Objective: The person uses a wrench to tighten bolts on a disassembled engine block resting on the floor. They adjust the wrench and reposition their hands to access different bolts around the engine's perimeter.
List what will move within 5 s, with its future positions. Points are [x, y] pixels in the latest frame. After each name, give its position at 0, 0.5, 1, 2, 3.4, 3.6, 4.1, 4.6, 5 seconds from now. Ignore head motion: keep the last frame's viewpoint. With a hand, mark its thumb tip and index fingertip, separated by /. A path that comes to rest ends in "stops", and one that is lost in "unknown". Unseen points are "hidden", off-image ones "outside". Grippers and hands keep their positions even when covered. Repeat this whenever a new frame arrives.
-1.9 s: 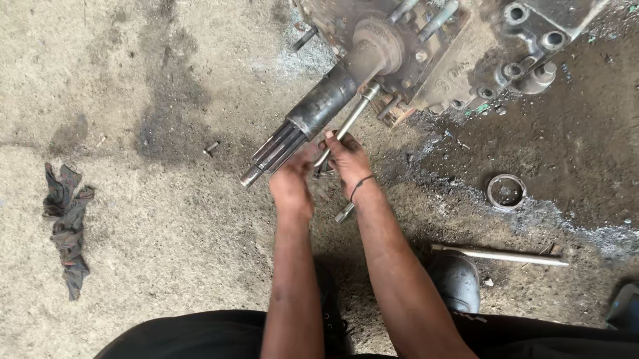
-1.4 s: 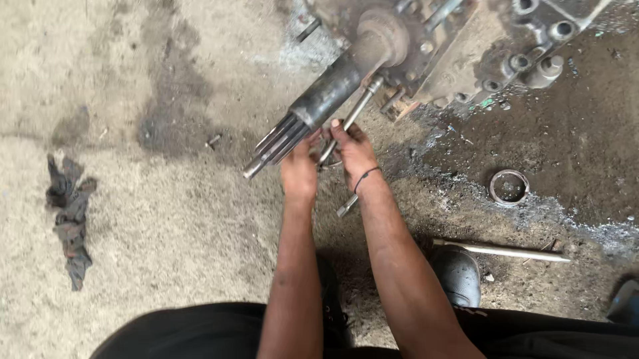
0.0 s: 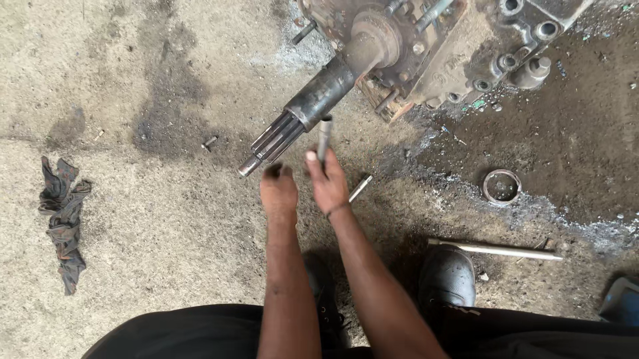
L-shaped steel socket wrench: [323, 150] [411, 153] [428, 154] [427, 156] [357, 141] [359, 160] [330, 162] [305, 163] [312, 165]
left hand: [288, 160]/[284, 161] [374, 69]/[380, 76] [356, 81]/[373, 96] [365, 81]/[377, 93] [322, 139]/[319, 146] [321, 140]/[319, 141] [301, 163]/[301, 162] [299, 166]/[294, 164] [303, 154]/[300, 152]
right hand: [310, 157]/[309, 153] [395, 152]/[390, 153] [414, 152]/[407, 154] [415, 152]/[408, 157] [369, 82]/[356, 86] [376, 82]/[356, 81] [346, 102]/[338, 98] [335, 118]/[328, 110] [335, 104]/[321, 103]

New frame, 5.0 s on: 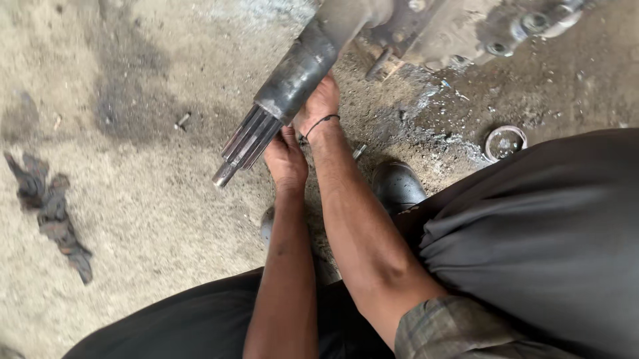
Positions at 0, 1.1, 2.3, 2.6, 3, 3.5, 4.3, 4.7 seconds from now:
L-shaped steel socket wrench: [299, 132] [297, 118] [317, 133] hidden hidden hidden [319, 68] [321, 62]
left hand: [288, 120]/[284, 117] [274, 112]/[283, 127] [270, 103]/[293, 89] [244, 70]/[222, 57] [248, 100]/[260, 78] [261, 91]/[259, 74] [233, 55]/[249, 49] [261, 71]/[250, 64]
right hand: [317, 58]/[300, 57] [298, 70]/[282, 77] [295, 73]/[294, 78] [292, 68]/[302, 78] [298, 72]/[291, 87] [303, 75]/[296, 94] stops

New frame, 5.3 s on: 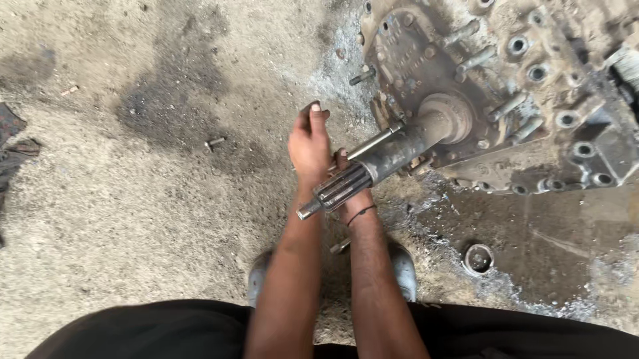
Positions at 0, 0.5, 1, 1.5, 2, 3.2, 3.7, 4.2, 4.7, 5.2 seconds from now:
L-shaped steel socket wrench: [361, 150] [356, 151] [349, 150] [319, 165] [320, 168] hidden hidden hidden [288, 154] [279, 164]
left hand: [312, 116]/[310, 111] [312, 120]/[311, 121] [297, 119]/[312, 122] [294, 131]/[312, 134] [302, 140]/[322, 143] [299, 131]/[296, 122] [297, 127]/[289, 118] [299, 132]/[293, 125] [299, 139]/[294, 131] [295, 162]/[304, 155]
right hand: [346, 154]/[332, 159] [339, 155]/[329, 166] [336, 156]/[326, 162] [329, 157]/[322, 165] [333, 154]/[327, 162] [324, 162]/[320, 163] [325, 160]/[317, 161] [321, 158]/[315, 159] [328, 151]/[320, 150] [376, 134]/[372, 130]

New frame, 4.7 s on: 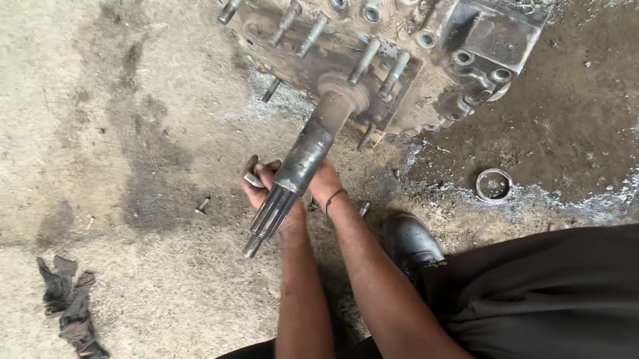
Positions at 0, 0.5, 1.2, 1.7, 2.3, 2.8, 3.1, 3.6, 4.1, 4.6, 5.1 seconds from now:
L-shaped steel socket wrench: [262, 183] [262, 194] [262, 208] [263, 207] [281, 172] [301, 145] [292, 139] stops
left hand: [258, 168]/[255, 161] [269, 188]/[276, 176] [238, 217]/[244, 204] [244, 217]/[252, 196] [243, 196]/[266, 176] [269, 180]/[279, 166] [249, 163]/[270, 154] [242, 159]/[241, 146] [239, 161]/[240, 160] [289, 175]/[284, 180] [254, 166]/[264, 158]
right hand: [296, 160]/[292, 162] [326, 122]/[323, 120] [282, 178]/[283, 179] [316, 167]/[314, 177] [296, 140]/[295, 143] [310, 102]/[308, 100] [303, 108]/[296, 113] [284, 145]/[278, 146] [279, 144]/[277, 144] [278, 148]/[271, 152] [285, 164]/[276, 164]

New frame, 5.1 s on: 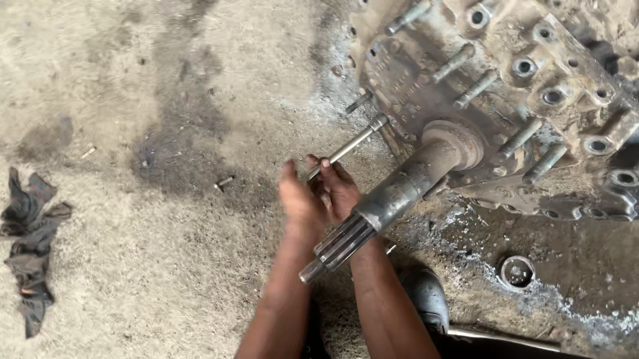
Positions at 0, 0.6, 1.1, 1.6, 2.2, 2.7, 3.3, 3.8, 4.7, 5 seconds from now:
L-shaped steel socket wrench: [341, 152] [342, 148] [345, 154] [345, 155] [350, 152] [359, 149] [359, 139] [351, 147] [355, 147] [350, 156]
left hand: [296, 164]/[309, 160] [274, 168]/[281, 148] [278, 170]/[284, 152] [288, 163]/[293, 146] [298, 137]/[296, 129] [309, 130]/[301, 125] [304, 119]/[312, 113] [307, 135]/[317, 132] [300, 143]/[287, 135] [292, 167]/[301, 150]
right hand: [325, 172]/[313, 167] [322, 154]/[318, 153] [322, 160]/[315, 159] [323, 159]/[316, 160] [331, 159]/[324, 164] [344, 156]/[339, 164] [342, 147]/[335, 149] [332, 154]/[324, 158] stops

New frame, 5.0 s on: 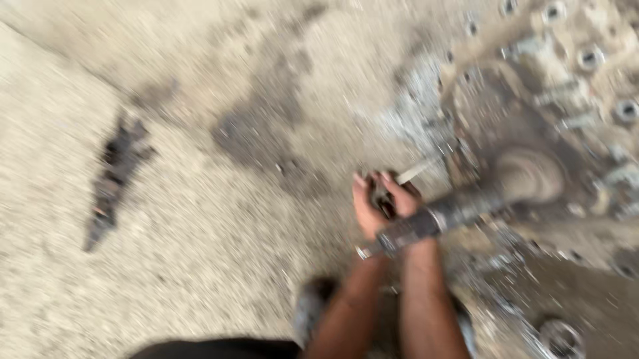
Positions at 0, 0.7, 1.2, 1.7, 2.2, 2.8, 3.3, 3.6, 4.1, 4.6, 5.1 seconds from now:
L-shaped steel socket wrench: [407, 176] [407, 172] [402, 172] [412, 166] [407, 170] [413, 170] [402, 173] [377, 179] [358, 185] [347, 202] [370, 189]
left hand: [354, 169]/[363, 158] [367, 153]/[357, 148] [366, 149]/[361, 142] [381, 159]/[372, 146] [359, 165]/[370, 155] [365, 176]/[348, 162] [355, 163]/[344, 155] [389, 168]/[376, 169] [350, 165]/[366, 186] [350, 168]/[352, 173] [364, 156]/[358, 157]
right hand: [391, 173]/[378, 177] [380, 176]/[372, 177] [375, 169]/[364, 174] [395, 169]/[381, 169] [391, 170]/[381, 176] [391, 173]/[382, 173] [384, 179]/[383, 179] [359, 199]/[356, 202] [444, 150]/[436, 149] [409, 206]/[409, 203] [377, 204]/[369, 215]

